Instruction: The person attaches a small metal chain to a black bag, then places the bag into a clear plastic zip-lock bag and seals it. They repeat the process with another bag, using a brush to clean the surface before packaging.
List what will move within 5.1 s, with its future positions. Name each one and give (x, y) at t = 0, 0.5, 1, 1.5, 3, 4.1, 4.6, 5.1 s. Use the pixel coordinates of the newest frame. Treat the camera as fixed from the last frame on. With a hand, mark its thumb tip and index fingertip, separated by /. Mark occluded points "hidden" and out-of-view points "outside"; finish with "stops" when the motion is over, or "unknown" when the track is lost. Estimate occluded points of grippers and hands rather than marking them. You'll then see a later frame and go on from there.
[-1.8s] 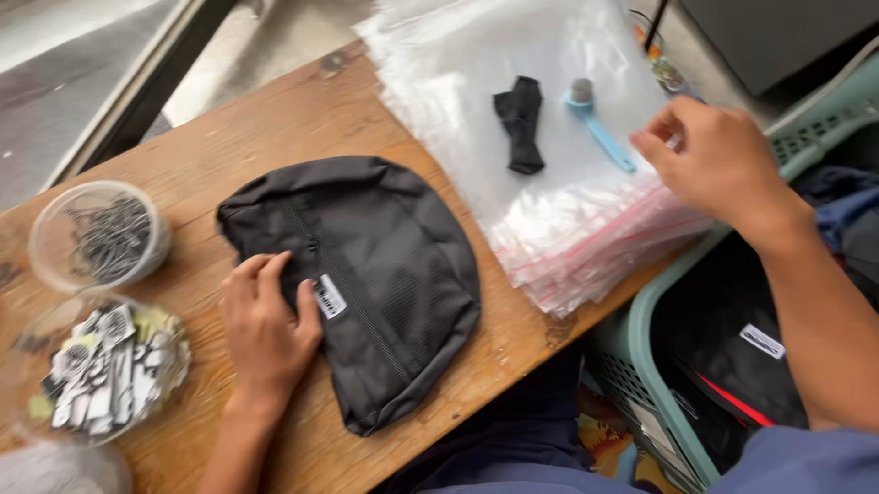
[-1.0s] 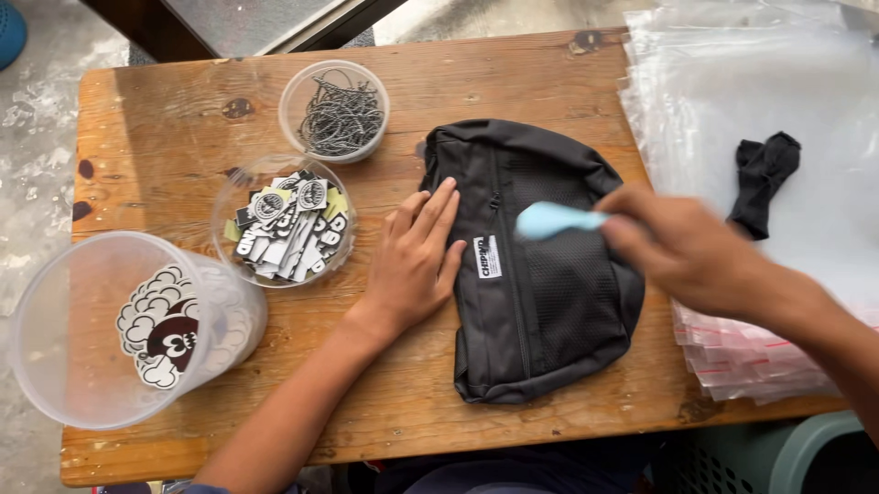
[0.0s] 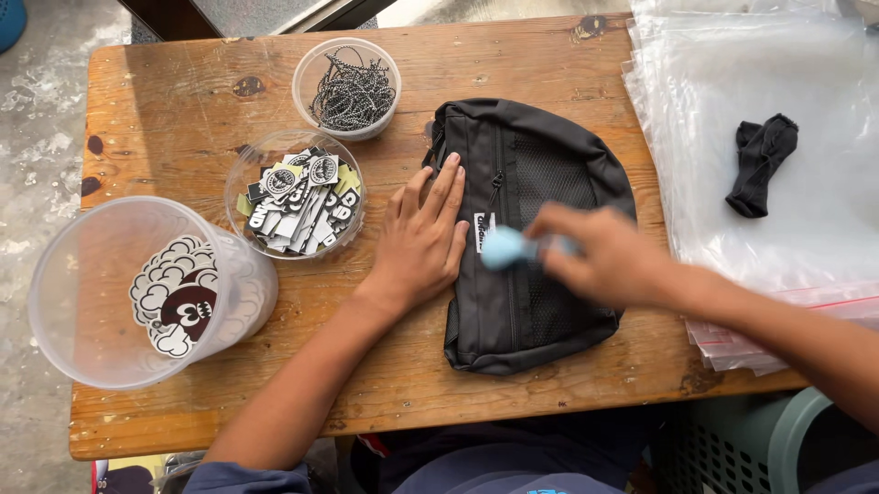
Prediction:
light blue brush: (533, 247) (591, 158) (544, 140) (642, 221) (608, 203) (541, 181) (502, 142) (543, 288)
left hand: (462, 224)/(463, 170) (496, 259)/(485, 192) (496, 256)/(491, 193) (494, 255)/(493, 193) (495, 258)/(498, 194) (495, 261)/(498, 196) (467, 234)/(461, 173) (453, 236)/(470, 176)
right hand: (542, 262)/(531, 248) (605, 169)/(591, 145) (556, 152)/(540, 137) (657, 225)/(651, 218) (625, 211)/(614, 197) (552, 173)/(534, 168) (511, 152)/(505, 139) (561, 288)/(547, 283)

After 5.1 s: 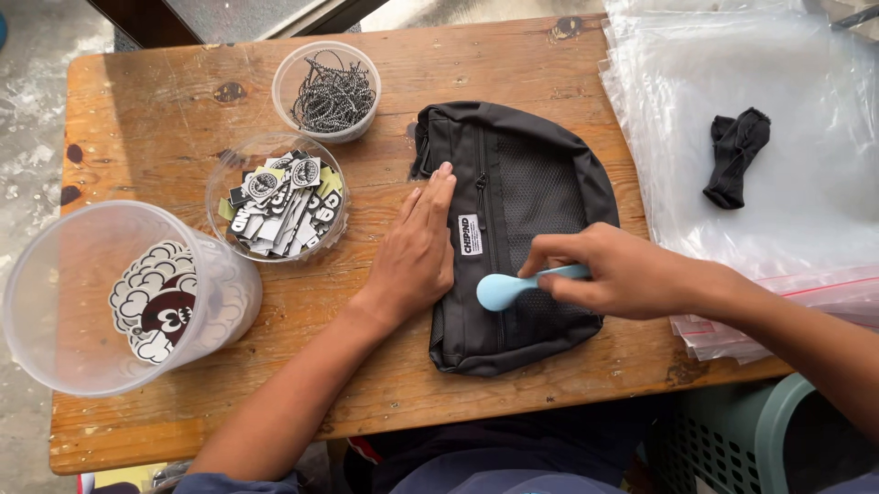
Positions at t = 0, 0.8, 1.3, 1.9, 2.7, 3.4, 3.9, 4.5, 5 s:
black zippered bag: (515, 235) (516, 233) (516, 240) (510, 240) (509, 239) (511, 240) (509, 238) (566, 149) (523, 203)
light blue brush: (529, 283) (514, 317) (503, 125) (655, 274) (621, 313) (551, 229) (546, 308) (817, 143) (633, 36)
left hand: (440, 235)/(455, 175) (447, 227)/(454, 179) (473, 248)/(480, 190) (470, 249)/(492, 205) (474, 246)/(497, 203) (471, 249)/(491, 206) (447, 244)/(473, 219) (442, 245)/(444, 198) (448, 220)/(456, 212)
right hand: (547, 281)/(533, 278) (536, 326)/(509, 310) (510, 132)/(499, 117) (671, 275)/(668, 282) (636, 326)/(622, 307) (571, 244)/(553, 223) (599, 313)/(561, 275) (712, 159)/(770, 184) (608, 74)/(632, 80)

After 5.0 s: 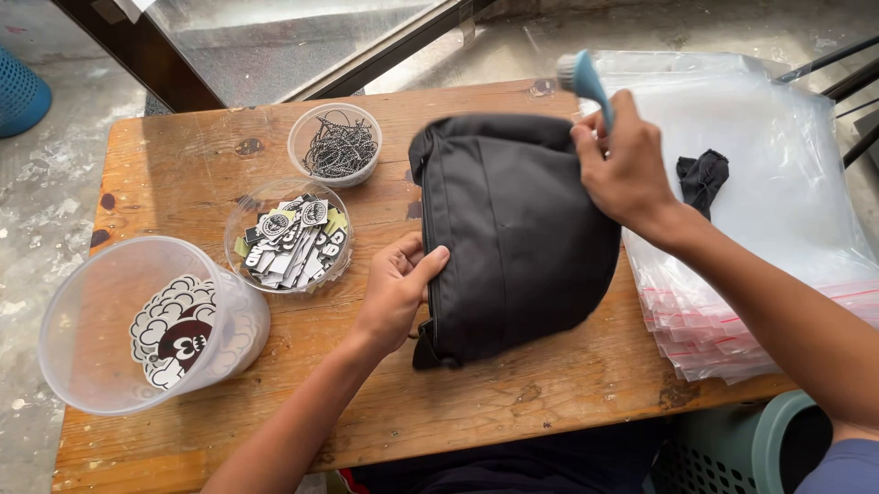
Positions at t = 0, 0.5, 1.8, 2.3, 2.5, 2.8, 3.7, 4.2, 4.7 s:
black zippered bag: (512, 236) (512, 263) (509, 261) (510, 267) (512, 269) (510, 268) stops
light blue brush: (596, 96) (544, 142) (523, 351) (506, 156) (523, 173) (604, 167) (569, 378) (588, 278) (540, 280)
left hand: (446, 252)/(453, 246) (453, 265)/(434, 272) (480, 295)/(469, 236) (479, 299)/(502, 258) (481, 299)/(504, 260) (482, 300)/(506, 261) (483, 300)/(510, 261) (483, 303)/(507, 262) (477, 304)/(501, 262)
right hand: (579, 126)/(599, 131) (540, 163)/(569, 137) (543, 356)/(503, 343) (514, 160)/(504, 149) (535, 176)/(521, 169) (614, 173)/(602, 162) (584, 395)/(574, 379) (604, 296)/(584, 281) (558, 288)/(536, 271)

